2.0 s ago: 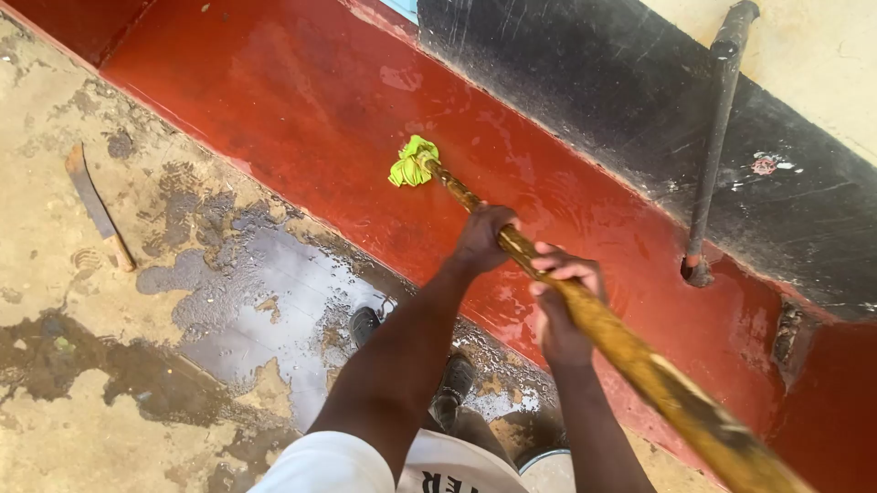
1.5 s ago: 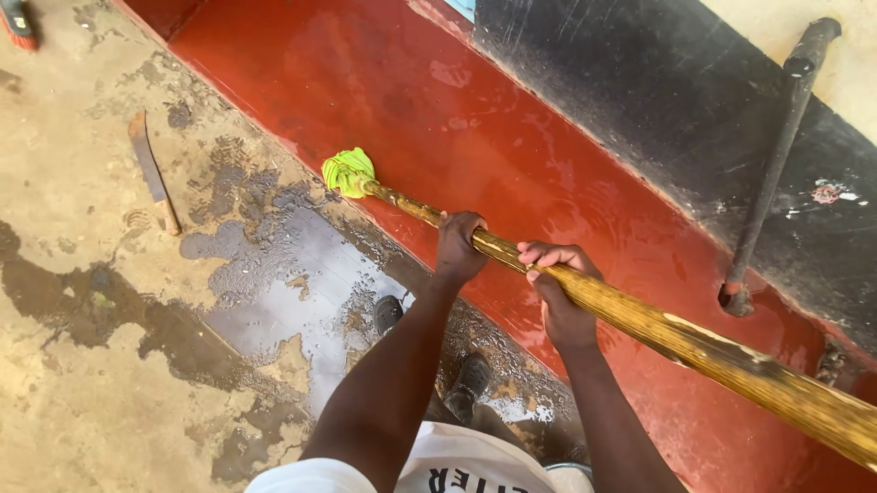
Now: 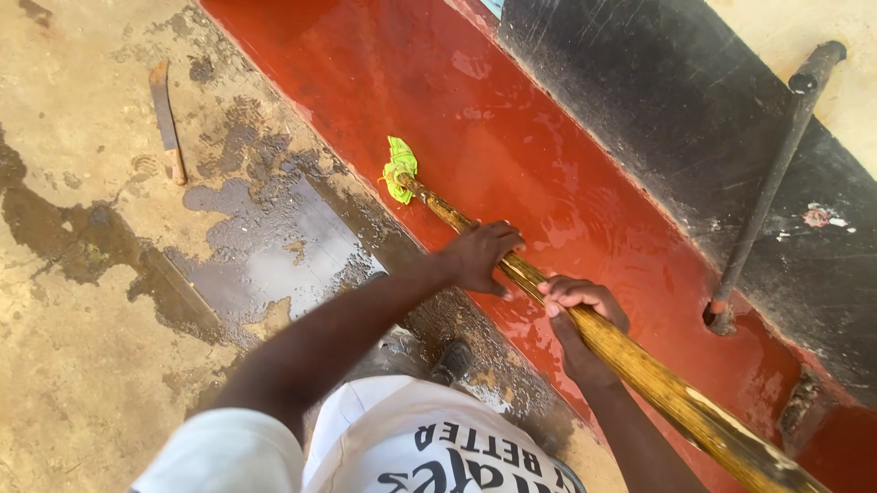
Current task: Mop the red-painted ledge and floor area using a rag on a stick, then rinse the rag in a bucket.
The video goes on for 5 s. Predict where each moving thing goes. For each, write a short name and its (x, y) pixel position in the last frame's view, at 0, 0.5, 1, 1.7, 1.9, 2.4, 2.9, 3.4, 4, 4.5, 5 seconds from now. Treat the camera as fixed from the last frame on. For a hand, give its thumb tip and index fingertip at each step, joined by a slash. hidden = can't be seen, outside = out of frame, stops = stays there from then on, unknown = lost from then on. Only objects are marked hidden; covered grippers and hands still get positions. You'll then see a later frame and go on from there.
wooden-handled mop with green rag head: (521, 271) (507, 264) (529, 256) (607, 359) (654, 393) (656, 385) (590, 324) (597, 314) (575, 272) (599, 272) (578, 234)
left hand: (507, 301)/(520, 245) (519, 273)/(505, 243) (539, 262)/(530, 248) (577, 339)/(576, 330) (604, 356)/(609, 349) (610, 344)/(615, 342) (563, 294)/(564, 293) (567, 300)/(572, 292) (554, 258)/(558, 253) (588, 261)/(582, 256) (563, 230)/(562, 220)
right hand: (549, 307)/(563, 303) (523, 290)/(539, 283) (544, 280)/(561, 281) (696, 425)/(692, 407) (778, 492)/(769, 471) (762, 490)/(761, 478) (648, 389)/(662, 386) (695, 371)/(697, 370) (632, 318)/(643, 317) (697, 320)/(690, 328) (642, 276)/(649, 267)

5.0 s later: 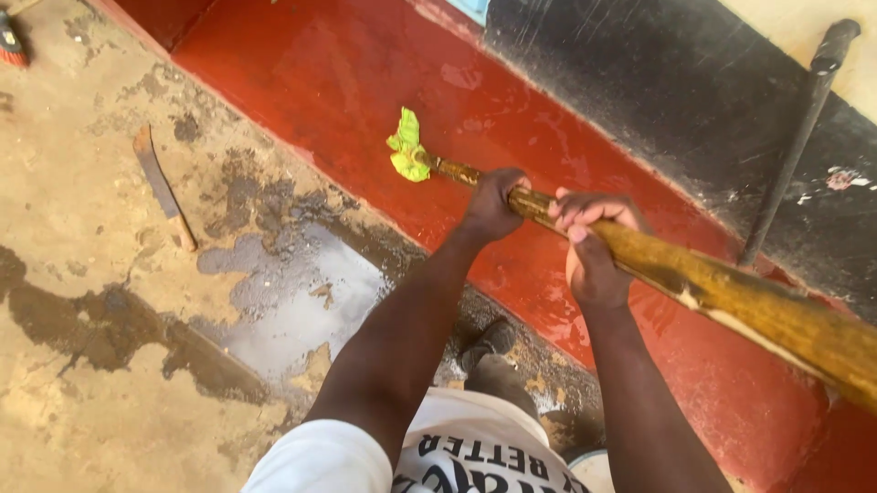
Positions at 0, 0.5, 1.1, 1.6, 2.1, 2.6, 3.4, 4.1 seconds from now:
wooden-handled mop with green rag head: (529, 204) (485, 202) (550, 233) (544, 231) (523, 244) (646, 265) (557, 248) (558, 255)
left hand: (525, 204)/(521, 195) (489, 198)/(479, 190) (557, 228)/(547, 224) (539, 223)/(532, 216) (515, 237)/(511, 231) (629, 261)/(625, 251) (565, 244)/(550, 237) (559, 250)/(549, 242)
right hand: (575, 227)/(582, 219) (534, 212)/(537, 207) (580, 272)/(591, 259) (572, 274)/(576, 260) (562, 282)/(565, 268) (708, 309)/(706, 300) (601, 285)/(606, 275) (608, 295)/(612, 277)

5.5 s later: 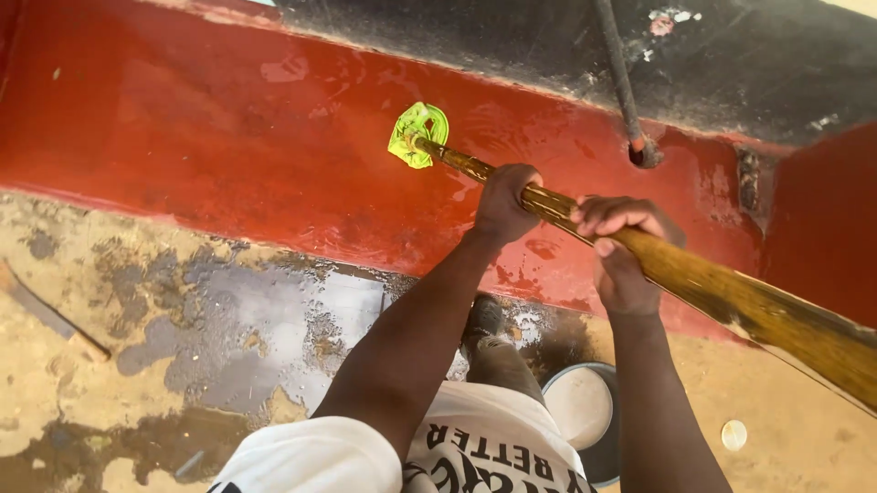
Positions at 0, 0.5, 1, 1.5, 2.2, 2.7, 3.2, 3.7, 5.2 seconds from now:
wooden-handled mop with green rag head: (545, 204) (489, 209) (533, 208) (525, 225) (411, 243) (462, 230) (391, 270) (418, 258) (510, 296)
left hand: (543, 199)/(533, 192) (484, 202)/(477, 198) (528, 198)/(527, 185) (518, 212)/(510, 205) (403, 229)/(397, 223) (459, 209)/(451, 206) (390, 250)/(381, 248) (424, 235)/(416, 236) (505, 268)/(502, 266)
right hand: (598, 241)/(603, 228) (561, 213)/(560, 208) (593, 237)/(602, 231) (559, 286)/(563, 264) (454, 279)/(449, 263) (502, 282)/(505, 264) (426, 307)/(421, 292) (447, 300)/(447, 284) (541, 357)/(548, 338)

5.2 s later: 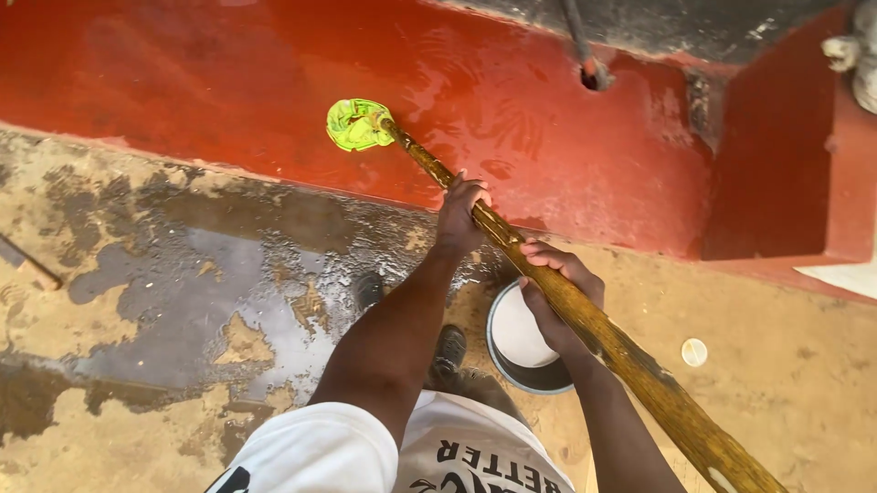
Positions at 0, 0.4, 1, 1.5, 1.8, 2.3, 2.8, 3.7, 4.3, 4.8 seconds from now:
wooden-handled mop with green rag head: (495, 227) (548, 236) (411, 216) (512, 211) (581, 232) (530, 189) (603, 173) (612, 154) (547, 171) (559, 213)
left hand: (490, 206)/(487, 203) (542, 234)/(531, 219) (416, 201)/(408, 196) (519, 195)/(520, 191) (575, 223)/(574, 219) (525, 182)/(522, 176) (584, 168)/(575, 162) (594, 155)/(588, 144) (534, 161)/(524, 160) (556, 196)/(543, 194)
right hand: (525, 279)/(532, 259) (593, 277)/(602, 264) (436, 270)/(438, 252) (518, 273)/(523, 254) (589, 283)/(609, 269) (550, 246)/(559, 226) (663, 199)/(679, 186) (640, 191)/(658, 178) (591, 215)/(600, 198) (601, 270)/(603, 248)

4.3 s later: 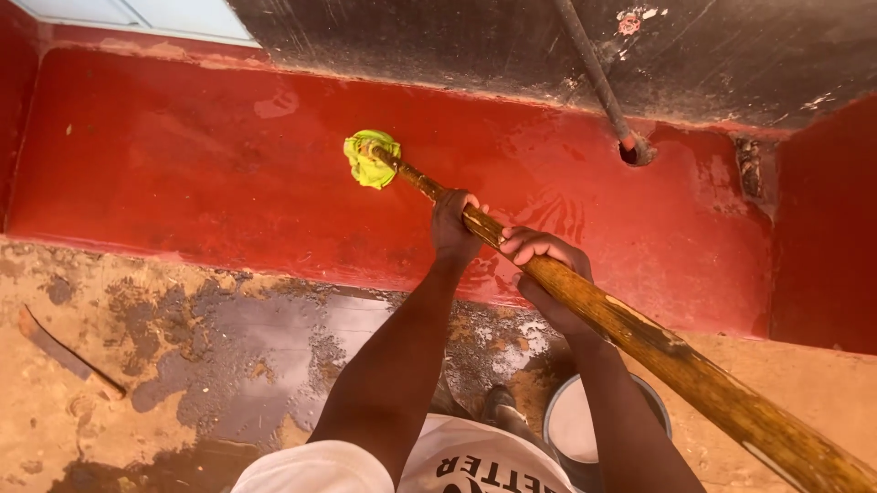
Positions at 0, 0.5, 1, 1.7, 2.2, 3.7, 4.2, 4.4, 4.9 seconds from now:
wooden-handled mop with green rag head: (484, 226) (497, 271) (472, 318) (362, 354) (482, 375) (536, 332) (507, 277) (485, 270) (527, 254)
left hand: (485, 207)/(473, 208) (507, 244)/(493, 244) (485, 295)/(474, 288) (385, 325)/(374, 324) (494, 339)/(484, 337) (542, 312)/(534, 303) (504, 267)/(500, 257) (480, 263)/(472, 252) (518, 256)/(510, 237)
right hand: (518, 278)/(520, 263) (528, 341)/(520, 322) (487, 389)/(487, 379) (363, 432)/(358, 417) (492, 456)/(497, 448) (548, 403)/(557, 395) (519, 334)/(530, 320) (513, 319)/(520, 304) (575, 288)/(582, 272)

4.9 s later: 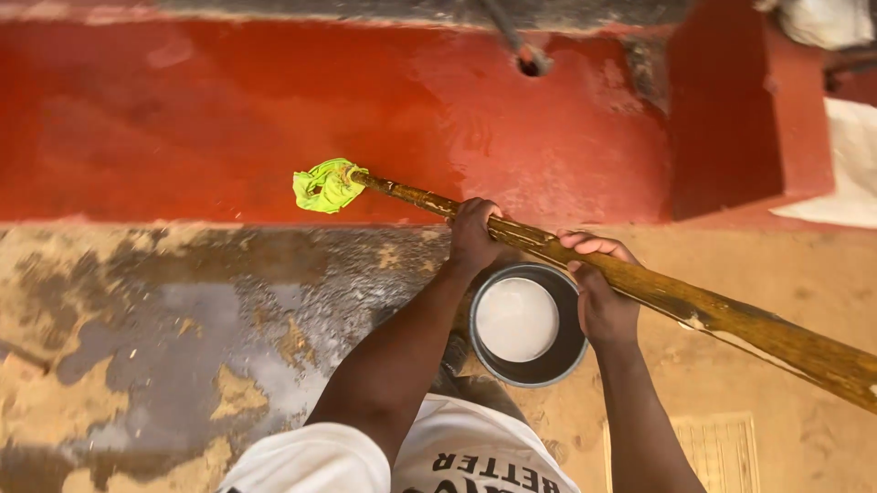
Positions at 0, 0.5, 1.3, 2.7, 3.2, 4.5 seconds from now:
wooden-handled mop with green rag head: (519, 236) (541, 218) (509, 190) (481, 279) (338, 286) (69, 264)
left hand: (508, 237)/(498, 219) (527, 212)/(530, 198) (504, 194)/(502, 181) (490, 280)/(475, 263) (362, 277)/(350, 268) (124, 250)/(98, 245)
right hand: (575, 267)/(581, 250) (565, 256)/(578, 242) (521, 225)/(527, 204) (496, 328)/(497, 309) (338, 342)/(328, 323) (65, 304)/(32, 292)

